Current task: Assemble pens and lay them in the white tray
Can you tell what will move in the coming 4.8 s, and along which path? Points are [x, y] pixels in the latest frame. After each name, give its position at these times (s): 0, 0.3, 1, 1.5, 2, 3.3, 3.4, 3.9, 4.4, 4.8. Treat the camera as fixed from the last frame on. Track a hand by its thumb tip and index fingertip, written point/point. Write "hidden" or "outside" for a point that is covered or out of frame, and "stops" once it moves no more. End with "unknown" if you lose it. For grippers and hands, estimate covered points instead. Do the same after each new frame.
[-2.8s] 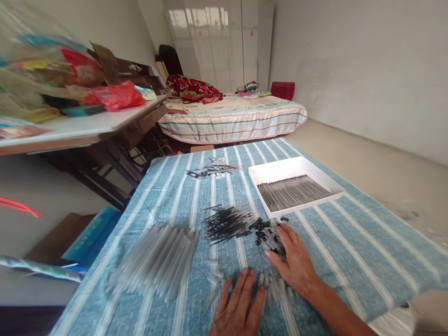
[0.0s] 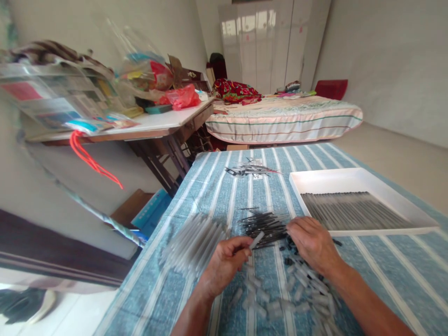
translucent grey pen barrel: [251, 247] [255, 249] [257, 266] [256, 264] [247, 249] [248, 273] [248, 273] [250, 278] [255, 279] [255, 279]
left hand: [251, 253]/[259, 250] [254, 255]/[260, 255] [266, 269]/[271, 263] [263, 262]/[266, 255] [250, 248]/[253, 230] [256, 252]/[260, 242] [257, 252]/[261, 242] [262, 257]/[266, 248] [267, 261]/[271, 252] [268, 262]/[271, 251]
right hand: [292, 230]/[286, 233] [297, 226]/[287, 228] [283, 243]/[276, 244] [290, 237]/[287, 218] [278, 244]/[273, 247] [285, 247]/[286, 254] [281, 245]/[281, 252] [280, 251]/[278, 250] stops

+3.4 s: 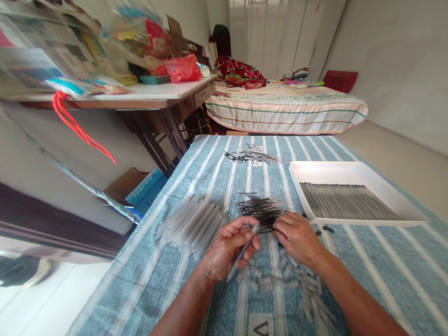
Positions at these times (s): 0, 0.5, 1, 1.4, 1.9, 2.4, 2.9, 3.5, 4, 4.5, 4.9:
translucent grey pen barrel: [243, 251] [245, 256] [249, 256] [249, 257] [249, 257] [248, 260] [249, 263] [250, 265] stops
small black pen end plug: hidden [269, 230] [269, 232] [269, 233] [269, 234] [269, 238] [270, 241] [273, 242] hidden hidden hidden
left hand: [253, 232]/[257, 224] [258, 237]/[261, 229] [262, 241]/[266, 233] [263, 242]/[266, 233] [263, 245]/[267, 234] [265, 247]/[268, 241] [267, 252]/[267, 248] [266, 254]/[269, 249] [270, 258]/[271, 254] stops
right hand: [276, 228]/[275, 235] [275, 233]/[273, 232] [273, 234]/[271, 233] [272, 234]/[270, 233] [272, 235]/[270, 233] [270, 239]/[268, 238] [271, 242]/[270, 243] [273, 246]/[272, 246] [272, 245]/[278, 255] [271, 243]/[275, 250] [272, 241]/[276, 251]

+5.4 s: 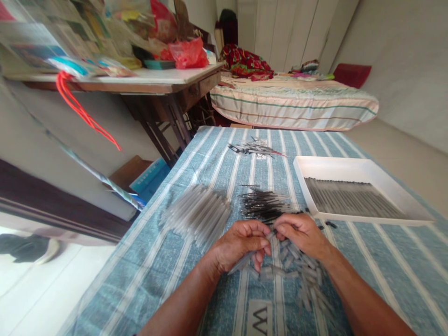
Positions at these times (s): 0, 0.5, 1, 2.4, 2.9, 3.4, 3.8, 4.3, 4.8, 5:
translucent grey pen barrel: [251, 253] [252, 253] [253, 253] [260, 253] [260, 253] [251, 233] [242, 221] [238, 214] stops
small black pen end plug: hidden hidden hidden hidden hidden [253, 202] [234, 192] [219, 196] stops
translucent grey pen cap: hidden hidden hidden hidden hidden hidden hidden [254, 247] [263, 234] [263, 234]
left hand: [271, 244]/[271, 237] [272, 244]/[272, 238] [272, 245]/[270, 236] [279, 254]/[270, 247] [278, 252]/[268, 246] [259, 218]/[256, 221] [244, 206]/[240, 211] [239, 204]/[237, 203] [236, 203]/[235, 205] [238, 203]/[236, 207]
right hand: [275, 228]/[278, 237] [275, 230]/[280, 241] [275, 230]/[274, 233] [275, 225]/[280, 238] [274, 223]/[281, 237] [278, 222]/[278, 226] [262, 246]/[268, 253] [255, 247]/[259, 253] [263, 234]/[262, 238] [263, 234]/[262, 239]

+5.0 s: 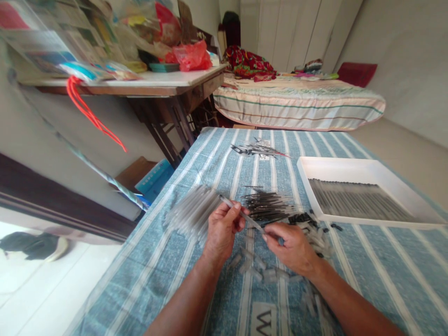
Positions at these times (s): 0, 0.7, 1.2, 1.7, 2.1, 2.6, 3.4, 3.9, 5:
translucent grey pen barrel: [244, 216] [246, 218] [249, 219] [251, 220] [249, 214] [282, 191] [328, 196] [327, 197] hidden
small black pen end plug: [221, 197] [225, 199] [226, 201] [228, 202] [229, 197] [270, 171] hidden hidden hidden
translucent grey pen cap: [267, 235] [266, 234] [264, 230] [263, 229] [260, 222] hidden hidden hidden hidden
left hand: [242, 204]/[240, 208] [245, 206]/[242, 209] [247, 207]/[246, 211] [250, 208]/[249, 213] [253, 208]/[252, 212] [254, 208]/[251, 204] [255, 213]/[254, 215] [257, 215]/[255, 216] [228, 216]/[230, 221]
right hand: [267, 235]/[265, 240] [268, 234]/[264, 237] [267, 233]/[264, 238] [267, 232]/[267, 242] [264, 226]/[261, 231] [296, 205]/[293, 213] [334, 197]/[332, 201] [332, 197]/[332, 203] [285, 221]/[283, 225]

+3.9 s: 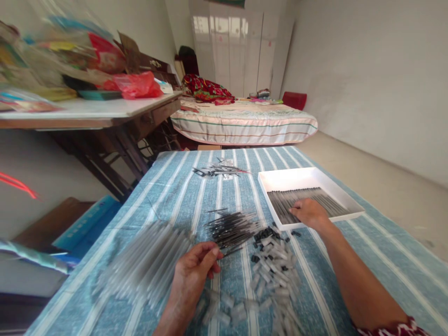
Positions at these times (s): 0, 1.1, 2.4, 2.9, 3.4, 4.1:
translucent grey pen barrel: hidden [180, 250] [197, 264] [187, 255] [188, 257] [214, 258]
black ink refill: hidden [234, 257] [229, 269] [228, 282] [230, 284] hidden
left hand: [220, 249]/[219, 250] [190, 259]/[193, 264] [194, 249]/[193, 242] [179, 244]/[177, 242] [182, 245]/[178, 242] [204, 248]/[200, 250]
right hand: [291, 209]/[294, 214] [252, 246]/[252, 251] [244, 263]/[243, 267] [245, 290]/[247, 296] [248, 293]/[250, 296] [240, 270]/[245, 277]

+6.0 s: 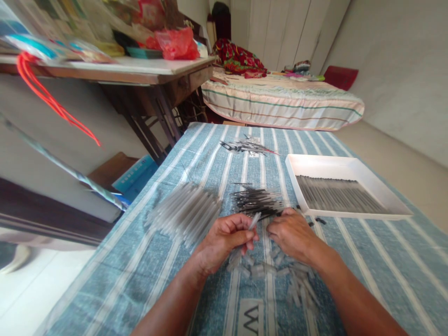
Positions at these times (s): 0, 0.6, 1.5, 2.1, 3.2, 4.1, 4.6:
translucent grey pen barrel: [247, 231] [247, 240] [249, 238] [248, 241] stops
small black pen end plug: hidden [266, 216] [266, 218] [265, 224] [267, 230] stops
left hand: [257, 235]/[258, 233] [258, 240]/[259, 238] [260, 240]/[259, 237] [260, 242]/[259, 240] [260, 249]/[259, 247] stops
right hand: [272, 232]/[275, 242] [269, 219]/[268, 218] [267, 218]/[266, 216] [267, 224]/[264, 220] [266, 226]/[269, 234] [265, 228]/[271, 238] [267, 227]/[269, 232]

